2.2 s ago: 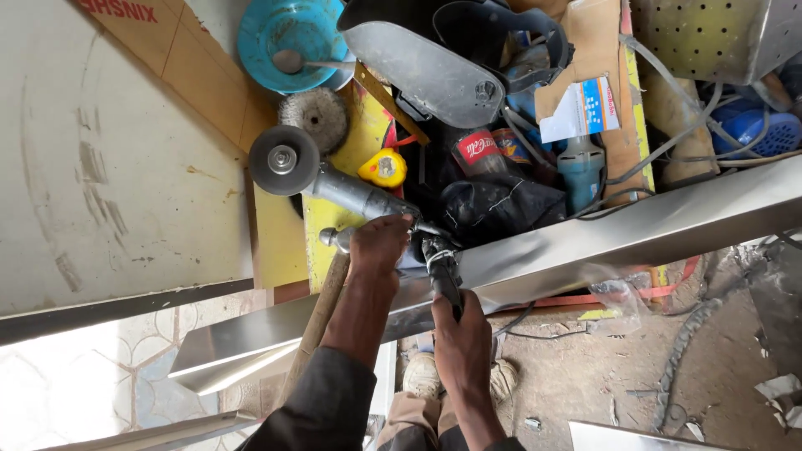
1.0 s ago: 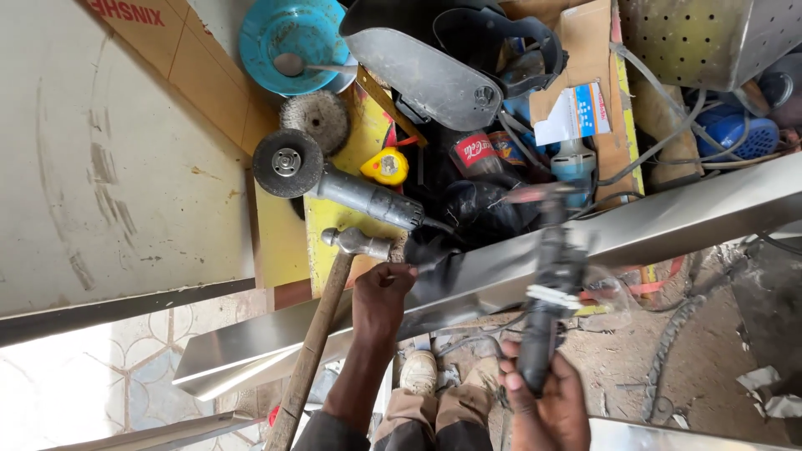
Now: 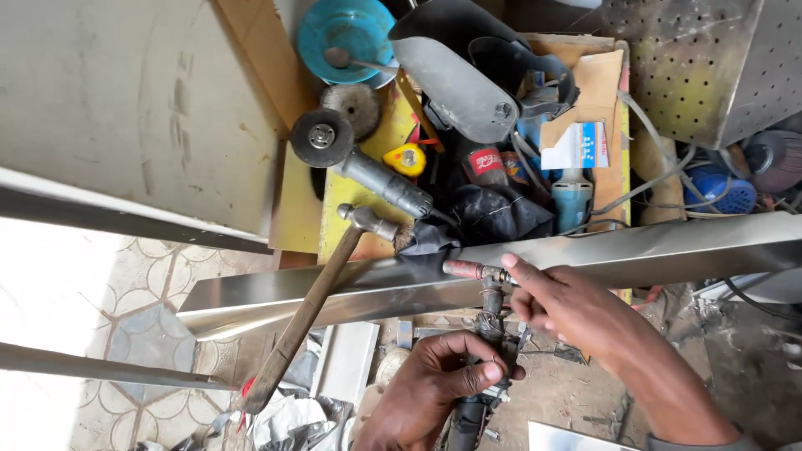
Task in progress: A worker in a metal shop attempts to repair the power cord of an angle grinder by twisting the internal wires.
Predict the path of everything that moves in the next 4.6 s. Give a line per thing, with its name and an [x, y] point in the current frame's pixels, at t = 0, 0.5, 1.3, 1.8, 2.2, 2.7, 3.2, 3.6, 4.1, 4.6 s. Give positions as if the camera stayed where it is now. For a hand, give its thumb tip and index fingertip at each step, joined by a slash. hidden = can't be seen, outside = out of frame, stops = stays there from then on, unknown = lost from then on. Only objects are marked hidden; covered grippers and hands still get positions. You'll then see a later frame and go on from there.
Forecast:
black TIG welding torch with pink nozzle: [486, 351] [461, 386] [379, 376] [350, 335] [326, 323] [334, 331] [377, 311] [382, 318] [417, 271] [392, 227]
small black torch back cap: [511, 277] [501, 326] [418, 329] [384, 275] [372, 255] hidden hidden hidden hidden hidden
thin tungsten electrode rod: hidden hidden hidden [366, 375] [340, 304] [340, 289] [339, 296] [338, 301] [334, 283] hidden
left hand: [505, 369]/[503, 368] [483, 447]/[481, 442] [387, 434]/[389, 426] [365, 359]/[369, 354] [345, 324]/[346, 323] [345, 305]/[344, 306] [351, 295]/[353, 301] [344, 303]/[345, 307] [332, 286]/[341, 283] [347, 285]/[354, 281]
right hand: [506, 256]/[531, 327] [494, 327]/[506, 368] [431, 356]/[437, 358] [373, 295]/[389, 278] [366, 262]/[376, 263] [371, 261]/[370, 262] [384, 314]/[356, 332] [390, 319]/[360, 338] [388, 293]/[395, 289] [373, 254]/[382, 242]

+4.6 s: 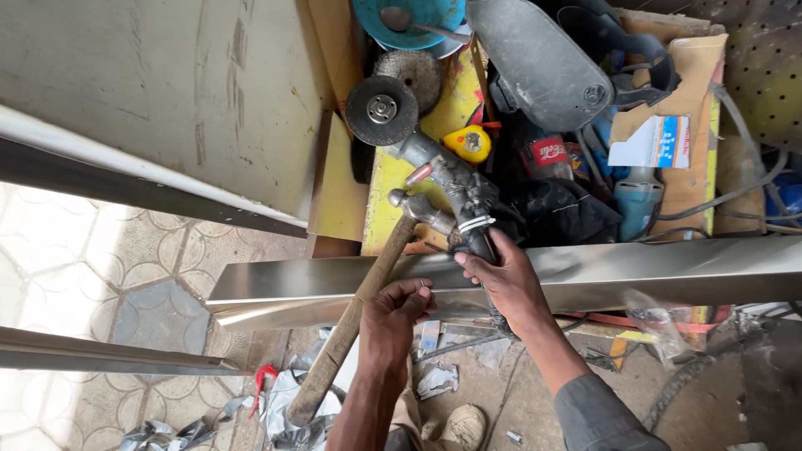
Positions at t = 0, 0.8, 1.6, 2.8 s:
black TIG welding torch with pink nozzle: [474, 223] [446, 222] stops
left hand: [427, 290]/[434, 285] [373, 270]/[380, 269] [280, 244]/[293, 240] outside
right hand: [459, 255]/[463, 241] [411, 257]/[415, 246] [420, 257]/[424, 267] outside

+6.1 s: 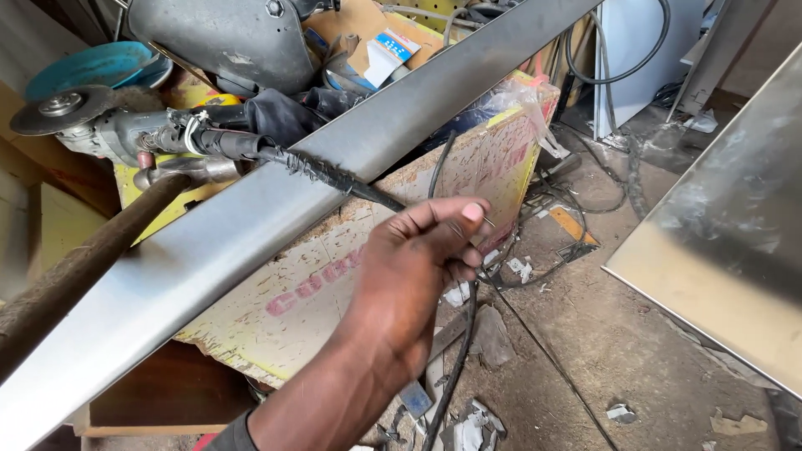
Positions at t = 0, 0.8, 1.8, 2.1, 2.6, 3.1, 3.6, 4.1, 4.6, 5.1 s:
small copper collet tube: hidden [541, 265] [509, 302] [515, 308] [469, 322] [413, 323] [421, 317] [428, 302] [430, 274] [487, 306]
thin tungsten electrode rod: [489, 222] hidden [540, 311] [549, 318] hidden hidden hidden hidden hidden [504, 330]
left hand: [478, 220]/[489, 211] [547, 277]/[548, 268] [494, 284]/[501, 297] [497, 291]/[502, 303] [465, 311]/[475, 315] [407, 313]/[419, 319] [414, 311]/[419, 308] [420, 292]/[420, 293] [426, 265]/[424, 263] [474, 291]/[481, 295]

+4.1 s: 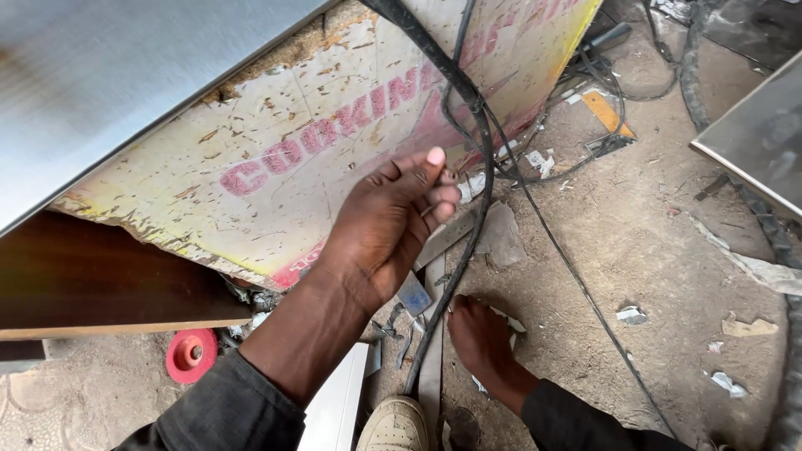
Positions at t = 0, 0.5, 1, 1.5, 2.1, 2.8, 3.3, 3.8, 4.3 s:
small copper collet tube: [447, 175] [455, 131] [538, 179] [570, 192] [560, 191] [586, 206] [547, 204] [552, 214] [592, 215]
thin tungsten electrode rod: hidden hidden [579, 206] [590, 206] [609, 220] [615, 224] [613, 227] [616, 238] [622, 240]
left hand: [438, 160]/[436, 162] [451, 116]/[447, 116] [521, 156]/[530, 163] [569, 166]/[573, 180] [565, 181]/[573, 161] [592, 202]/[602, 175] [538, 196]/[544, 176] [543, 196]/[546, 183] [592, 193]/[588, 176]
right hand: [452, 316]/[461, 311] [491, 299]/[492, 294] [592, 234]/[572, 215] [604, 235]/[601, 236] [634, 241]/[627, 237] [622, 252]/[629, 228] [641, 260]/[630, 230] [639, 265]/[633, 260] [635, 264]/[636, 267]

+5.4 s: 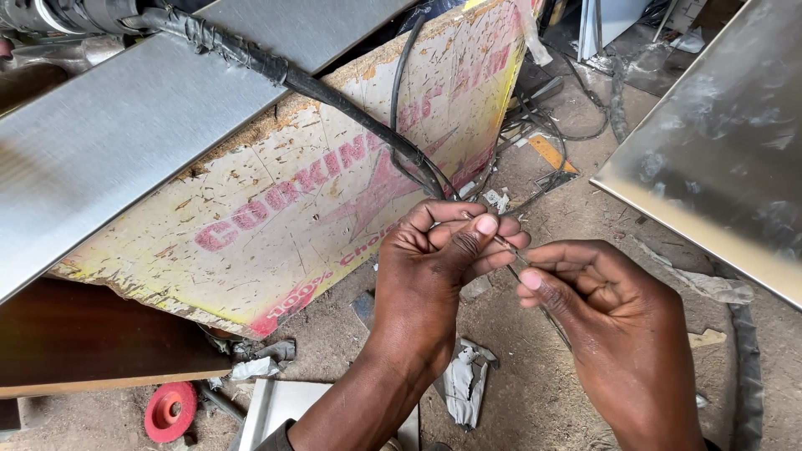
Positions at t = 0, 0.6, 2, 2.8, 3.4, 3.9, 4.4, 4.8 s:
small copper collet tube: [499, 239] [515, 251] [522, 254] [523, 250] [520, 251] [479, 222] [499, 207] [496, 192]
thin tungsten electrode rod: [520, 257] [532, 267] [536, 272] [541, 270] [541, 271] [445, 193] [453, 180] [474, 187]
left hand: [494, 220]/[487, 217] [521, 237]/[511, 239] [526, 240]/[520, 241] [520, 231]/[514, 237] [525, 236]/[518, 242] [475, 207]/[472, 205] [486, 204]/[483, 177] [408, 165]/[415, 130]
right hand: [527, 279]/[530, 261] [543, 280]/[542, 285] [548, 282]/[548, 281] [553, 286]/[555, 278] [550, 282]/[555, 285] [558, 281]/[560, 277] [566, 259]/[559, 220] [521, 214]/[512, 198]

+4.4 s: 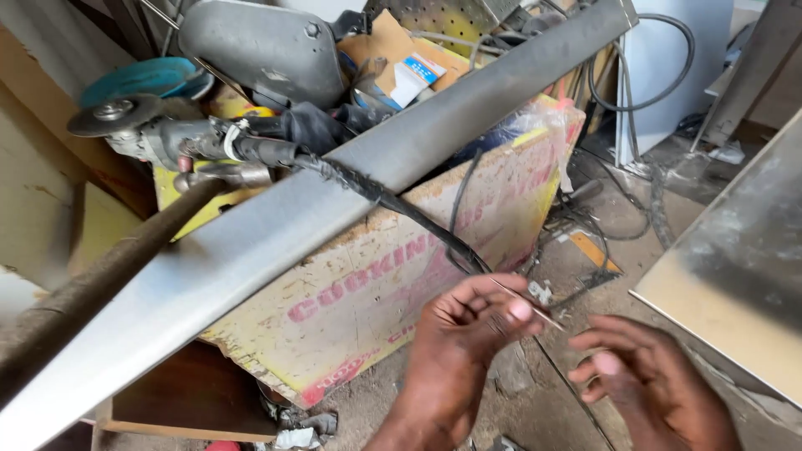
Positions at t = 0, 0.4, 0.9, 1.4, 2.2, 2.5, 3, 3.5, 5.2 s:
black TIG welding torch with pink nozzle: [236, 143] [236, 143] [236, 143] [198, 95] outside outside outside [225, 318] hidden
small black torch back cap: hidden [225, 204] [225, 204] hidden hidden hidden hidden hidden outside
small copper collet tube: [541, 313] [537, 289] [476, 224] [372, 96] outside outside outside hidden hidden
thin tungsten electrode rod: [505, 288] [517, 283] [454, 221] [351, 100] outside hidden hidden hidden hidden
left hand: [531, 310]/[529, 287] [476, 281]/[479, 250] [253, 106]/[262, 111] [223, 71]/[214, 96] outside/[218, 33] outside/[233, 21] outside/[203, 3] [200, 323]/[224, 343] unknown
right hand: [602, 360]/[595, 323] [561, 312]/[552, 296] [496, 223]/[494, 226] unknown

